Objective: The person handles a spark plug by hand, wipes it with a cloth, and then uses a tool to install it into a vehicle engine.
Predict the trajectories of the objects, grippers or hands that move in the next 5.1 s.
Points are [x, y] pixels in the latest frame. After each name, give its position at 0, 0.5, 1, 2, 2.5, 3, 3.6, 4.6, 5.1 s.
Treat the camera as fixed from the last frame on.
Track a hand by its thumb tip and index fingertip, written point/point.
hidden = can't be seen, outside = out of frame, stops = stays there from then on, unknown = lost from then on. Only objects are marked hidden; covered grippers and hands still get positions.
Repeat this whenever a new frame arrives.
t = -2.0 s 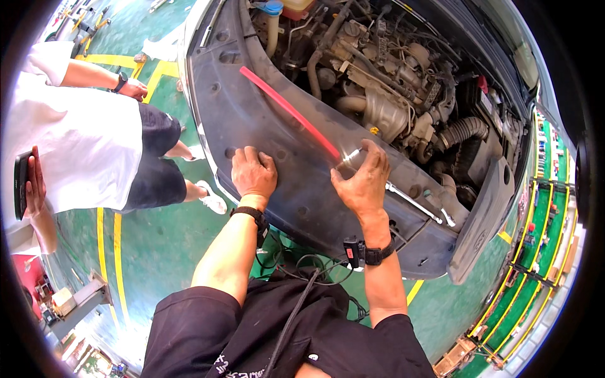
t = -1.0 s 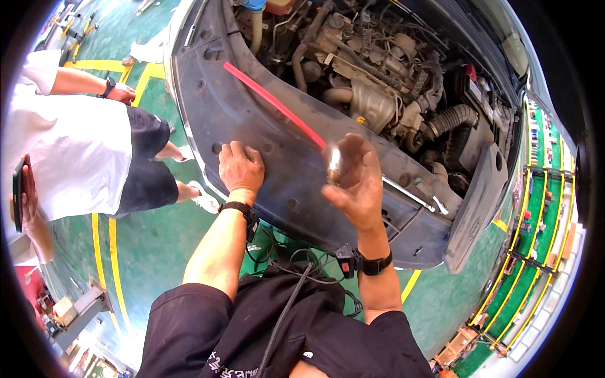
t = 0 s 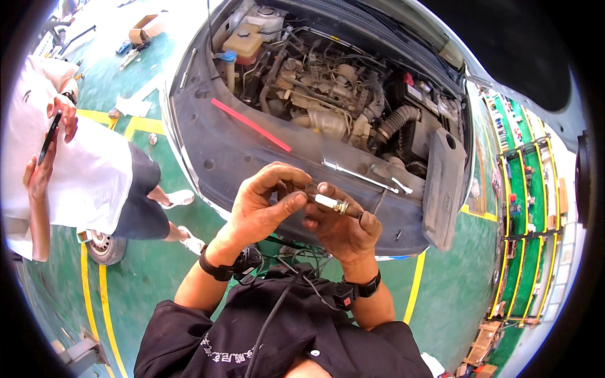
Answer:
spark plug with white ceramic insulator: [337, 205] [342, 213] [353, 225] [371, 219] [371, 221] [364, 215] [328, 214] [318, 210] [316, 201]
left hand: [304, 198]/[305, 180] [319, 204]/[316, 197] [353, 204]/[351, 197] [366, 242]/[362, 203] [365, 250]/[361, 211] [365, 239]/[358, 214] [327, 231]/[326, 212] [308, 232]/[299, 204] [293, 219]/[293, 196]
right hand: [370, 217]/[324, 187] [366, 218]/[343, 219] [361, 236]/[344, 233] [372, 241]/[357, 236] [360, 239]/[365, 234] [355, 232]/[366, 230] [374, 195]/[372, 185] [344, 188]/[341, 182] [350, 184]/[347, 177]

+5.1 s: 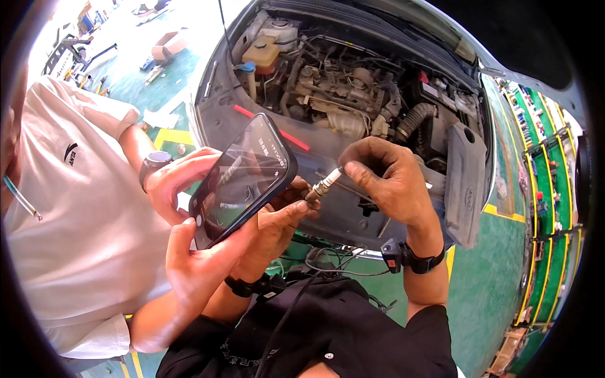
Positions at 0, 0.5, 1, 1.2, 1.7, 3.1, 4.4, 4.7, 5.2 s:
spark plug with white ceramic insulator: [322, 186] [318, 185] [315, 186] [314, 186] [312, 185] [315, 189] [313, 157] [321, 155] [315, 147]
left hand: [302, 204]/[303, 184] [297, 205]/[298, 181] [295, 203]/[298, 186] [295, 203]/[296, 187] [293, 204]/[295, 188] [295, 206]/[298, 190] [305, 165]/[303, 159] [317, 169]/[314, 165] [284, 169]/[284, 166]
right hand: [351, 167]/[349, 161] [347, 167]/[345, 162] [345, 165]/[342, 160] [344, 166]/[343, 162] [342, 165]/[339, 159] [347, 170]/[343, 163] [325, 149]/[324, 151] [328, 143]/[328, 143] [372, 166]/[373, 165]

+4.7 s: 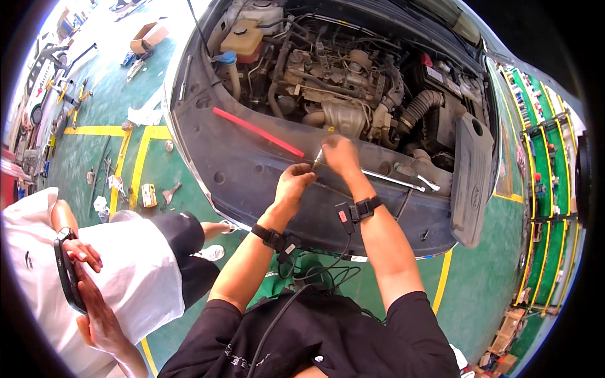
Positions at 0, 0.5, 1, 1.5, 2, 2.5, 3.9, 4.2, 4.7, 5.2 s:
left hand: [313, 175]/[310, 168] [276, 175]/[276, 171] [240, 156]/[236, 156] [239, 160]/[235, 160] [232, 158]/[226, 155] [240, 160]/[234, 158] [243, 162]/[239, 161] unknown
right hand: [325, 143]/[325, 142] [376, 170]/[376, 166] [434, 222]/[431, 221] [428, 229]/[430, 228] [435, 240]/[435, 238] [438, 236]/[438, 238] [441, 232]/[443, 233] stops

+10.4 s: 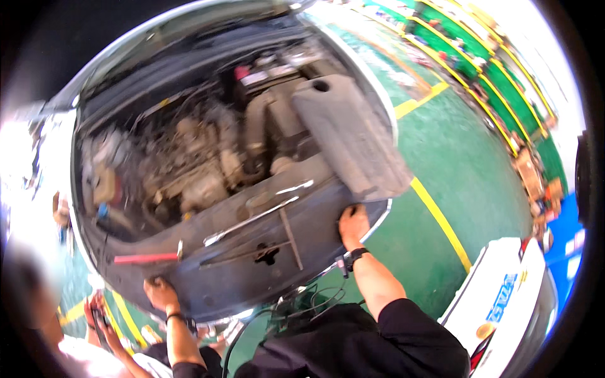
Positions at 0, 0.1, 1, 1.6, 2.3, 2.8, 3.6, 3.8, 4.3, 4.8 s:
left hand: [156, 281]/[153, 282] [154, 283]/[149, 283] [181, 284]/[182, 286] [165, 286]/[165, 286] [190, 299]/[186, 299] [201, 298]/[198, 299] stops
right hand: [350, 208]/[354, 209] [347, 207]/[352, 208] [355, 202]/[361, 200] [358, 199]/[365, 199] [352, 200]/[359, 199] [351, 198]/[358, 198] stops

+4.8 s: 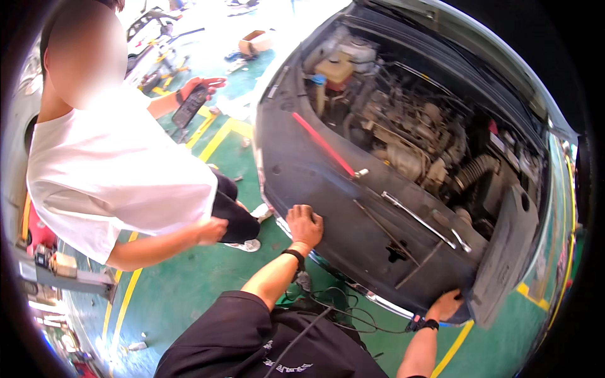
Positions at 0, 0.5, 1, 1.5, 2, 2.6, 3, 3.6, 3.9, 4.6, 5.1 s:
spark plug with white ceramic insulator: [359, 174] [359, 174] [359, 174] [359, 174] [359, 174] [368, 187] [376, 201] [346, 237] [323, 252] [321, 273] [339, 284]
left hand: [314, 214]/[311, 212] [315, 214]/[312, 211] [315, 214]/[311, 211] [314, 214]/[311, 212] [329, 193]/[321, 182] [357, 174]/[356, 165] [374, 182]/[374, 188] [311, 221]/[322, 215] [285, 238]/[297, 231] [287, 272]/[281, 264] [314, 301]/[301, 292]
right hand: [459, 290]/[460, 296] [461, 287]/[461, 295] [461, 287]/[461, 294] [459, 288]/[460, 296] [458, 288]/[460, 294] [455, 290]/[456, 296] [466, 291]/[463, 292] [369, 266]/[384, 248] [353, 269]/[365, 258] [360, 269]/[372, 258] [377, 273]/[372, 256]

